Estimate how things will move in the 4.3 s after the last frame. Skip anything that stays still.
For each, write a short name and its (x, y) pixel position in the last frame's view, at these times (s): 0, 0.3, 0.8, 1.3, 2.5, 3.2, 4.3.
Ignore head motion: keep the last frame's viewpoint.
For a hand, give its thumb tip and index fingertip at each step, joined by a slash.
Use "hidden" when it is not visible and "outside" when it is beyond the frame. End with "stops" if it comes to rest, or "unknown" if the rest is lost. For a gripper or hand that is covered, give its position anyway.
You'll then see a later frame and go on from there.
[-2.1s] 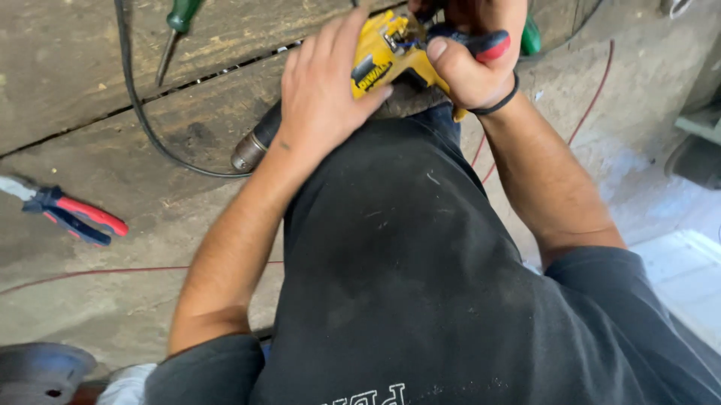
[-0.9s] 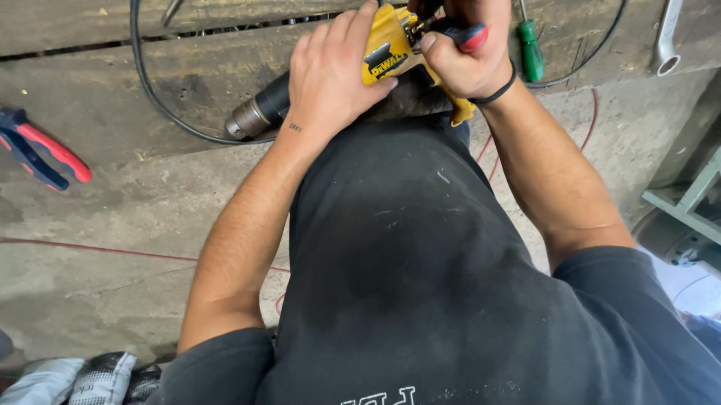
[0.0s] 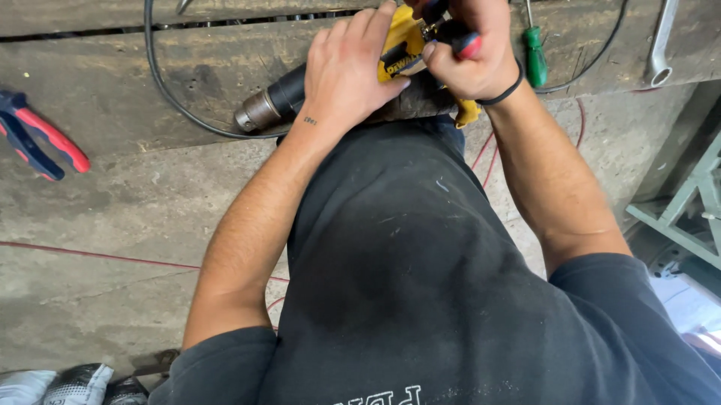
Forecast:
yellow DeWalt electric drill: (391, 54) (395, 54) (397, 51) (399, 43) (414, 6) (413, 6) (412, 13)
red and blue combination pliers: (447, 28) (448, 34) (505, 18) (480, 38) (454, 48) (436, 56) (456, 23)
left hand: (405, 85)/(389, 5) (407, 83)/(391, 8) (403, 83)/outside (412, 70)/outside (430, 19)/outside (409, 6)/outside (411, 8)/outside
right hand: (436, 42)/(426, 9) (435, 50)/(434, 20) (491, 35)/outside (458, 87)/(495, 81) (454, 117)/(451, 90) (407, 123)/(408, 99) (463, 94)/(469, 75)

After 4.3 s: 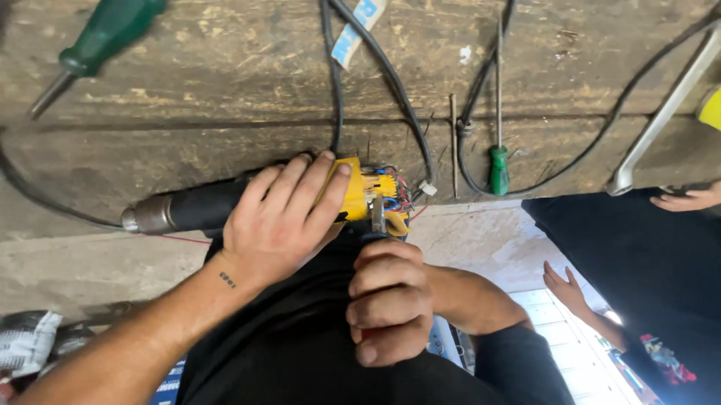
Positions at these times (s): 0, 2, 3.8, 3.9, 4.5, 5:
yellow DeWalt electric drill: (336, 198) (329, 190) (347, 188) (353, 191) (380, 211) (350, 202)
red and blue combination pliers: (377, 240) (405, 283) (500, 315) (535, 280) (577, 102) (550, 113)
left hand: (334, 198)/(344, 168) (336, 200)/(342, 165) (349, 211)/(361, 155) (360, 214)/(376, 160) (396, 205)/(401, 183) (378, 186)/(392, 156)
right hand: (363, 351)/(366, 353) (357, 295)/(393, 316) (547, 340)/(563, 326) (560, 325)/(639, 329) (696, 145)/(683, 113) (428, 237)/(431, 212)

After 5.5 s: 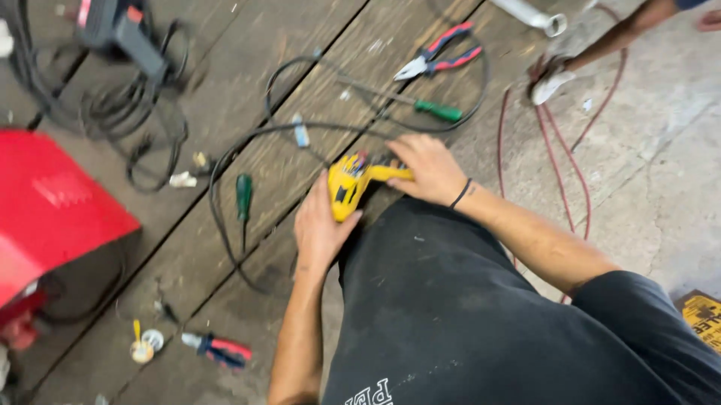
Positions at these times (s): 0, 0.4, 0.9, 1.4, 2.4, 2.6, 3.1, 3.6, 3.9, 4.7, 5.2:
yellow DeWalt electric drill: (345, 191) (348, 194) (349, 196) (347, 198) (349, 200) (346, 200) (301, 217) (286, 226) (284, 223) (292, 221) (287, 229)
red and blue combination pliers: (435, 56) (435, 56) (435, 56) (435, 56) (435, 56) (435, 56) (435, 56) (435, 56) (435, 56) (435, 56) (446, 41)
long thin green-handled screwdriver: (417, 105) (417, 105) (417, 105) (417, 105) (417, 105) (417, 105) (407, 106) (412, 77) (421, 84) outside outside
left hand: (359, 215)/(323, 171) (361, 216)/(326, 175) (361, 217)/(327, 175) (363, 215)/(322, 185) (363, 219)/(326, 182) (362, 220)/(325, 183) (324, 230)/(277, 203) (305, 242)/(263, 219) (305, 238)/(261, 213) (315, 238)/(268, 218) (398, 134)/(376, 117)
right hand: (387, 184)/(388, 146) (379, 192)/(381, 155) (377, 190)/(380, 155) (389, 194)/(388, 154) (372, 205)/(395, 171) (373, 198)/(391, 171) (401, 140)/(404, 124) (418, 90)/(410, 80) (437, 106)/(433, 79) (438, 2)/outside (459, 55)/(442, 34)

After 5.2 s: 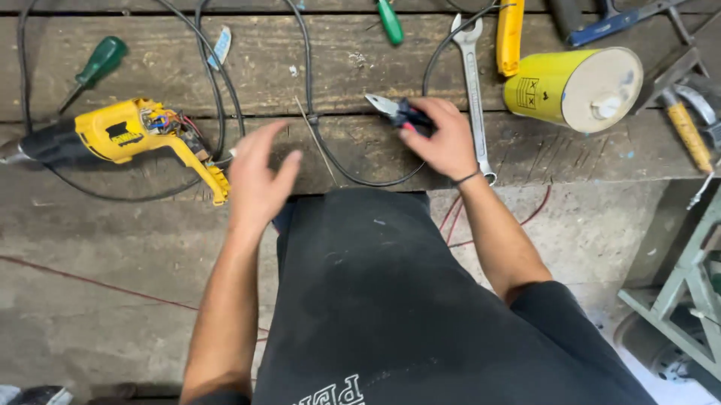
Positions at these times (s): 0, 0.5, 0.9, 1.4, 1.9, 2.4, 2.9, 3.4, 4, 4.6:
red and blue combination pliers: (408, 115) (428, 188) (456, 133) (442, 117) stops
red and blue side cutters: outside outside outside outside outside outside outside outside (253, 194) (293, 177)
loose black power cable: (366, 183) (397, 184) (383, 190) (293, 239) (186, 253) (184, 240) (196, 186) (231, 153) (271, 130) (274, 125)
left hand: (296, 155)/(287, 124) (460, 46)/(459, 18) (383, 75)/(398, 33) (220, 204)/(233, 186) (138, 217)/(174, 233) (137, 232)/(164, 222) outside outside (261, 213)/(276, 169) (281, 196)/(273, 141)
right hand: (406, 135)/(410, 106) (436, 196)/(416, 174) (437, 150)/(452, 117) (282, 206)/(262, 177) (150, 183)/(170, 192) (159, 207)/(160, 198) (169, 229)/(171, 215) (211, 211)/(230, 199) (287, 180)/(273, 173) (292, 215)/(288, 169)

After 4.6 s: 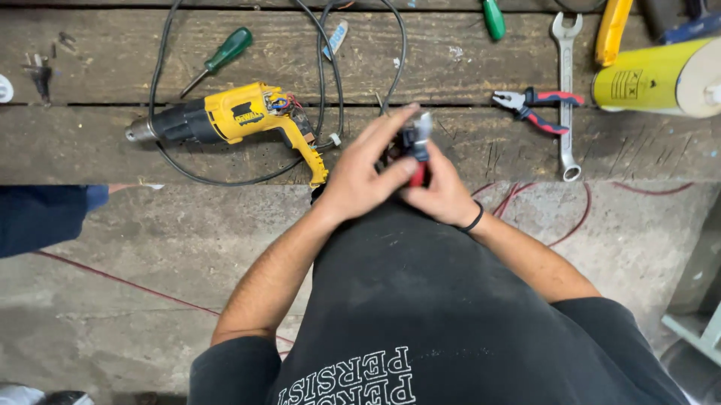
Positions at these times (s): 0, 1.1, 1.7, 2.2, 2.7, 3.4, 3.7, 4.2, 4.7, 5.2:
red and blue side cutters: (416, 147) (432, 182) (428, 187) (421, 185) (485, 114) (417, 195) (420, 202) (427, 204) (497, 119) (454, 144)
loose black power cable: (386, 104) (384, 148) (383, 153) (377, 154) (376, 152) (375, 150) stops
left hand: (408, 163)/(407, 109) (399, 185)/(407, 183) (409, 194)/(413, 191) (401, 192)/(406, 190) (396, 183)/(414, 190) (403, 208)/(407, 236) (409, 213)/(409, 238) (415, 210)/(416, 223) (408, 197)/(407, 187) (412, 193)/(415, 187)
right hand: (399, 190)/(399, 144) (432, 182)/(442, 134) (422, 191)/(424, 154) (405, 196)/(416, 156) (451, 154)/(456, 117) (414, 205)/(394, 150) (415, 205)/(400, 165) (407, 208)/(408, 180) (468, 163)/(472, 97) (431, 155)/(444, 159)

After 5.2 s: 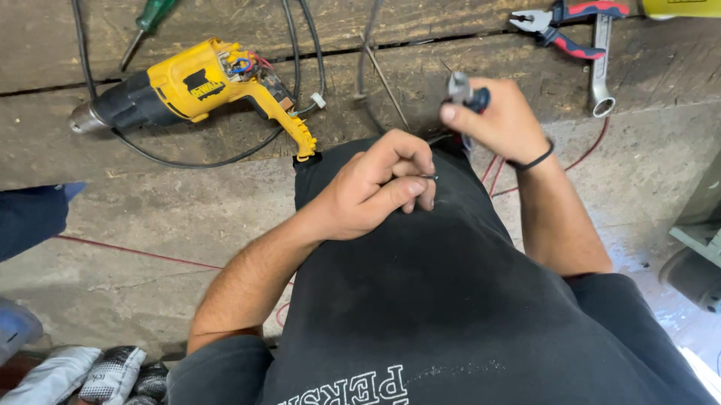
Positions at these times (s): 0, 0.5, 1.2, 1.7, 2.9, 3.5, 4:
yellow DeWalt electric drill: (191, 82) (191, 82) (191, 82) (171, 81) (174, 68) (186, 82) (186, 83)
red and blue side cutters: (466, 94) (446, 54) (439, 78) stops
loose black power cable: (376, 124) (363, 126) (356, 130) (343, 104) (375, 63) (394, 136) (394, 136)
left hand: (422, 181)/(424, 171) (417, 177)/(407, 168) (311, 118)/(307, 94) (230, 66)/(222, 51) (179, 63)/(148, 32) (176, 66)/(163, 51) (169, 65)/(166, 56)
right hand: (440, 113)/(455, 115) (444, 74)/(460, 46) (360, 162)/(370, 145) (334, 92)/(340, 59) (290, 71)/(290, 50) (276, 147)/(272, 134) (300, 166)/(296, 151)

